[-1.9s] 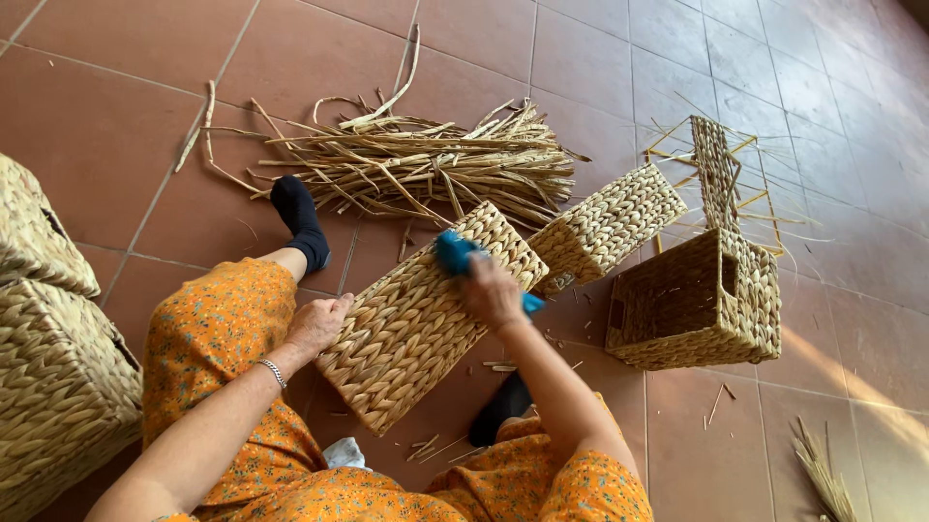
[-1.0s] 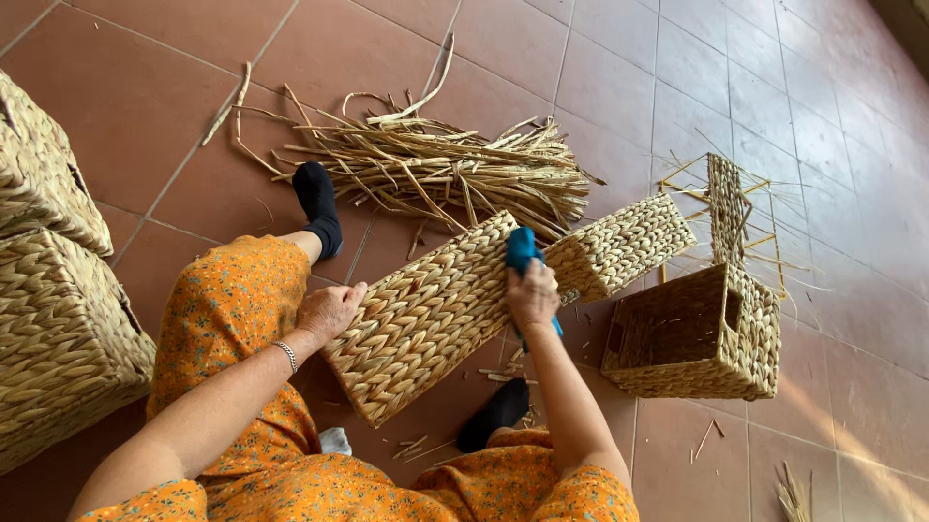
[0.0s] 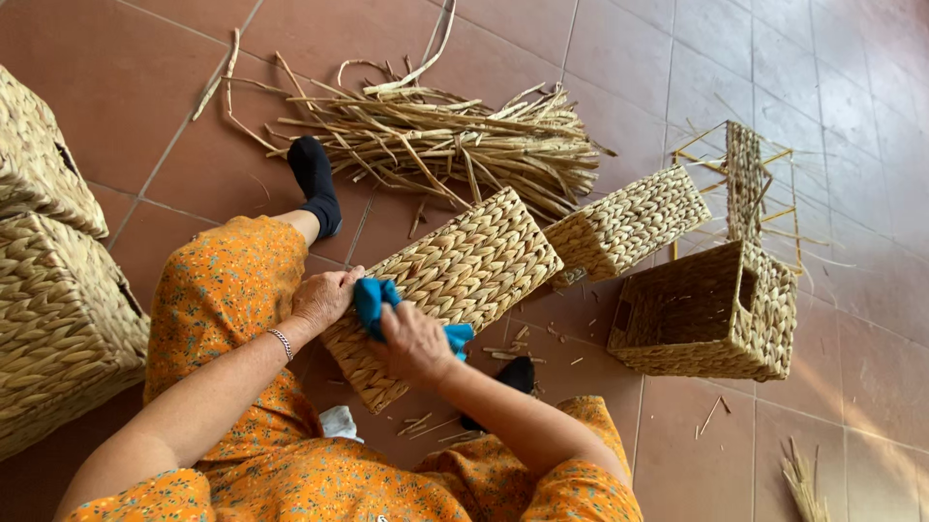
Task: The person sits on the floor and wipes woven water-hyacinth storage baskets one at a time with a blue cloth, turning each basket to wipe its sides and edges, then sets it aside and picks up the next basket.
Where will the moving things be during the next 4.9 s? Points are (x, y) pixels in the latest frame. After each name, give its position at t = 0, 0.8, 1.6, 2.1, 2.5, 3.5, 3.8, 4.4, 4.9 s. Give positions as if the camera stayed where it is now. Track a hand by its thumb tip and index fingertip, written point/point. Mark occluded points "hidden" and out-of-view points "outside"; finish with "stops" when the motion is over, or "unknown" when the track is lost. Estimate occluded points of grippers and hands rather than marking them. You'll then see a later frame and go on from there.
woven rectangular basket: (440, 294) (445, 293) (448, 301) (440, 319) (447, 313) (441, 303) (440, 298) stops
blue cloth: (395, 312) (383, 331) (357, 367) (560, 322) (383, 325) (480, 238) (485, 243) (542, 238) (402, 324)
left hand: (360, 269)/(350, 284) (344, 261)/(350, 287) (329, 273)/(341, 304) (338, 277)/(352, 312) (333, 283)/(344, 314) (362, 278)/(355, 294) (361, 268)/(354, 292) (366, 271)/(360, 288) (366, 274)/(359, 293)
right hand: (391, 337)/(397, 310) (386, 347)/(382, 315) (376, 383)/(369, 346) (503, 262)/(515, 259) (392, 345)/(385, 306) (476, 261)/(484, 241) (471, 262)/(487, 248) (516, 246)/(537, 237) (416, 334)/(405, 311)

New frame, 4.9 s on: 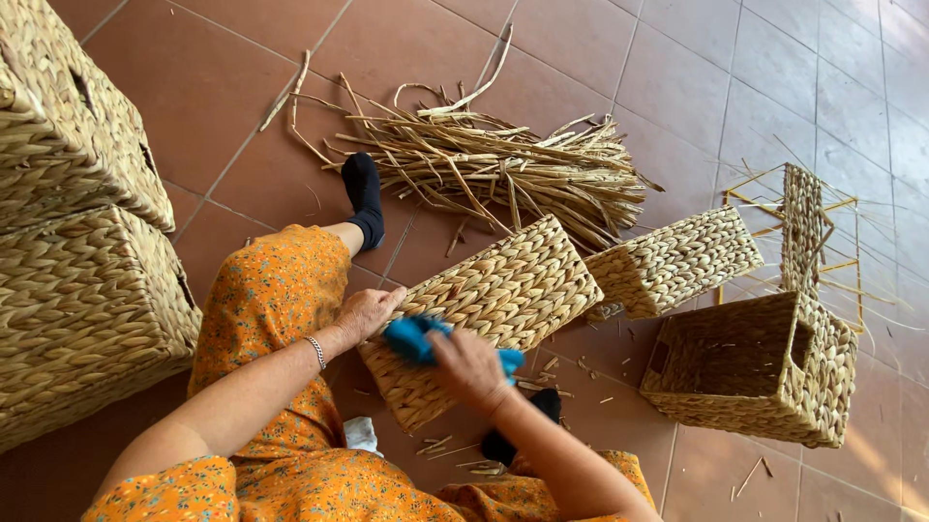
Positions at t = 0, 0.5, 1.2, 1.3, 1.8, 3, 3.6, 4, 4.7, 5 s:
woven rectangular basket: (476, 316) (470, 320) (462, 329) (460, 328) (460, 324) (483, 313) (468, 317) (458, 311) (456, 306) (454, 320)
blue cloth: (433, 345) (506, 285) (541, 263) (478, 290) (550, 280) (427, 353) (499, 313) (370, 383) (373, 364) (498, 314)
left hand: (402, 291)/(393, 308) (403, 290)/(391, 308) (388, 294)/(379, 311) (381, 287)/(372, 311) (383, 298)/(376, 309) (413, 289)/(402, 296) (411, 289)/(399, 295) (386, 281)/(378, 296) (378, 272)/(367, 281) (383, 287)/(374, 291)
right hand: (445, 357)/(437, 332) (488, 304)/(502, 286) (519, 276)/(540, 269) (460, 313)/(478, 299) (530, 292)/(549, 286) (397, 378)/(426, 343) (483, 324)/(501, 313) (385, 385)/(377, 373) (379, 380)/(383, 358) (480, 329)/(501, 318)

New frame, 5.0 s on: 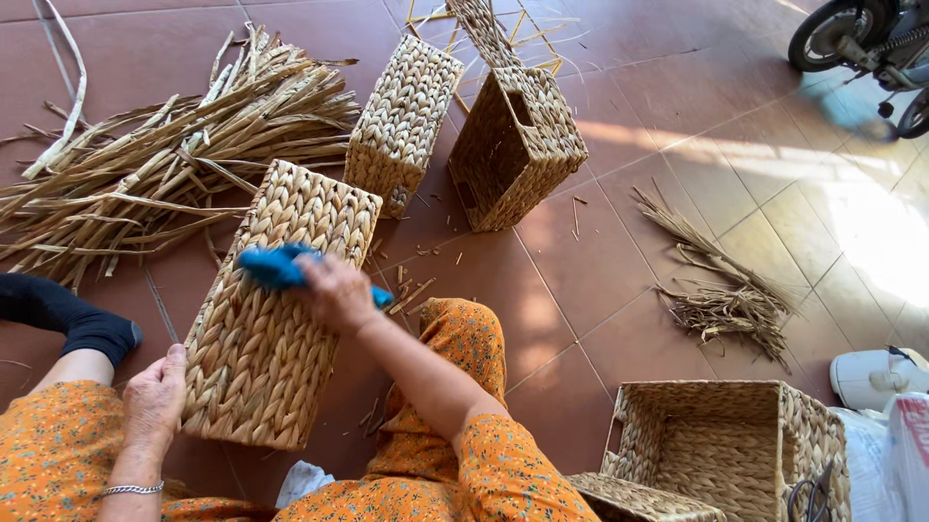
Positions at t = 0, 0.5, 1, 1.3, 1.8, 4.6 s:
woven rectangular basket: (282, 307) (290, 286) (288, 286) (279, 264) (277, 293) (229, 326)
blue cloth: (293, 270) (248, 375) (279, 256) (268, 292) (244, 409) (300, 292)
left hand: (179, 348)/(180, 358) (163, 334)/(186, 363) (178, 306)/(190, 319) (174, 308)/(177, 298) (152, 320)/(185, 348) unknown
right hand: (294, 294)/(299, 270) (259, 384)/(234, 360) (283, 287)/(284, 247) (299, 295)/(279, 282) (274, 394)/(249, 384) (281, 264)/(299, 244)

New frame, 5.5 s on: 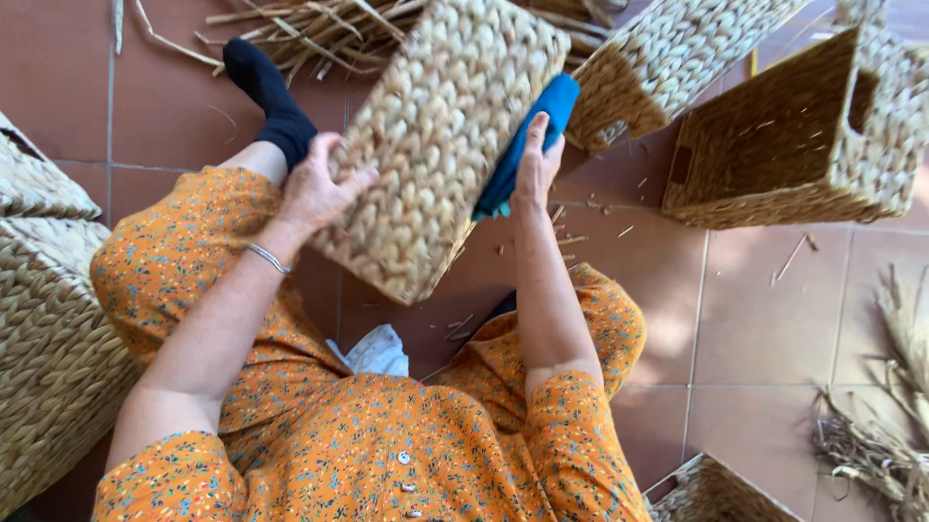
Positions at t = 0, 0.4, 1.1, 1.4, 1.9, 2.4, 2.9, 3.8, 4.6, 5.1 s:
woven rectangular basket: (433, 145) (455, 159) (440, 108) (429, 133) (440, 165) (455, 145) (454, 145) (446, 136) (430, 152) (441, 127)
blue cloth: (528, 142) (540, 154) (540, 204) (633, 154) (485, 67) (385, 180) (404, 136) (374, 178) (483, 60) (360, 196)
left hand: (369, 173)/(334, 136) (434, 75)/(429, 88) (325, 97)/(353, 84) (342, 100)/(360, 126) (353, 130)/(382, 153) (339, 118)/(355, 149) (340, 110)/(348, 155) (336, 106)/(368, 122) (324, 102)/(354, 134) (325, 85)/(347, 118)
right hand: (532, 116)/(542, 117) (535, 126)/(553, 124) (540, 189)/(535, 172) (614, 155)/(624, 136) (492, 89)/(492, 61) (403, 189)/(394, 176) (408, 168)/(430, 142) (397, 191)/(421, 166) (476, 87)/(511, 87) (375, 209)/(394, 190)

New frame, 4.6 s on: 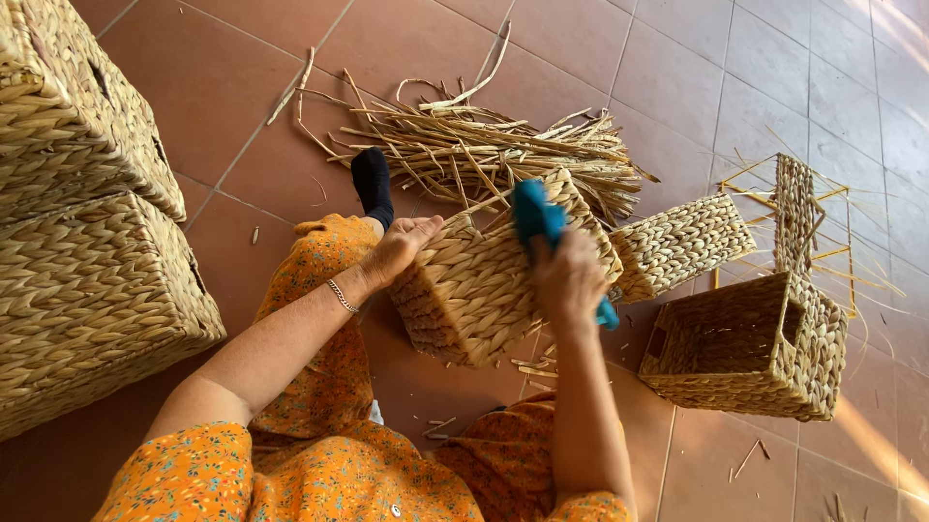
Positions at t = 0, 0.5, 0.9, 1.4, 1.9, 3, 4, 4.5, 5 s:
blue cloth: (546, 229) (440, 283) (583, 219) (551, 222) (451, 283) (564, 237) (462, 267) (499, 249) (603, 220)
right hand: (537, 243)/(559, 251) (445, 296)/(465, 287) (564, 223)/(586, 234) (546, 229)/(568, 237) (454, 299)/(478, 285) (547, 251)/(572, 263) (464, 282)/(485, 279) (493, 265)/(520, 266) (584, 225)/(608, 238)

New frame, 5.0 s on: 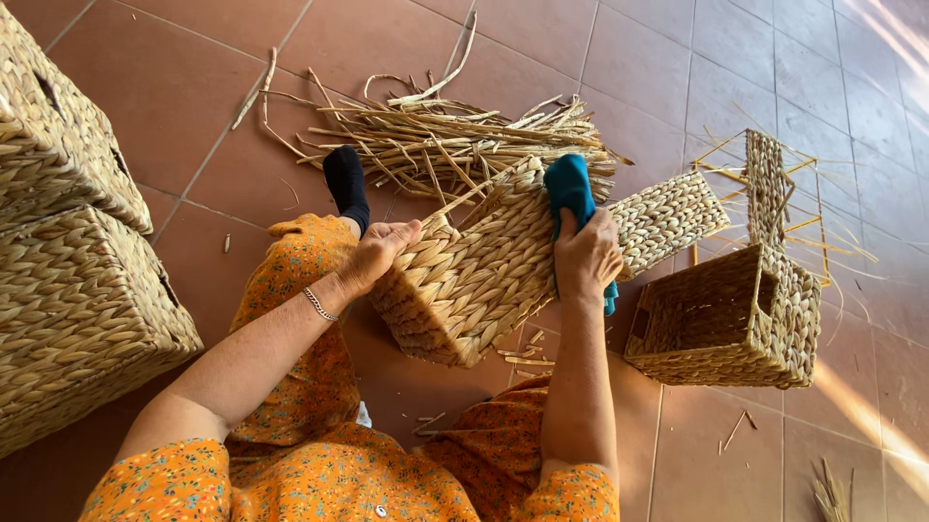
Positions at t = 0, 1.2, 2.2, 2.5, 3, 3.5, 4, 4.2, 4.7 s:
woven rectangular basket: (476, 267) (480, 260) (484, 288) (482, 260) (476, 268) (478, 282) (482, 261) (476, 267) (483, 258)
blue cloth: (575, 203) (457, 259) (580, 200) (427, 284) (556, 211) (539, 209) (425, 285) (537, 219) (426, 291)
left hand: (413, 220)/(412, 250) (405, 219)/(407, 248) (433, 246)/(439, 270) (410, 223)/(420, 245) (413, 218)/(421, 239) (425, 237)/(433, 258) (411, 217)/(411, 243) (415, 223)/(426, 242) (409, 212)/(414, 234)
right hand: (557, 209)/(581, 220) (461, 276)/(487, 270) (570, 202)/(590, 216) (428, 302)/(453, 288) (537, 224)/(563, 234) (533, 216)/(559, 226) (433, 303)/(456, 286) (530, 232)/(553, 241) (436, 305)/(457, 295)

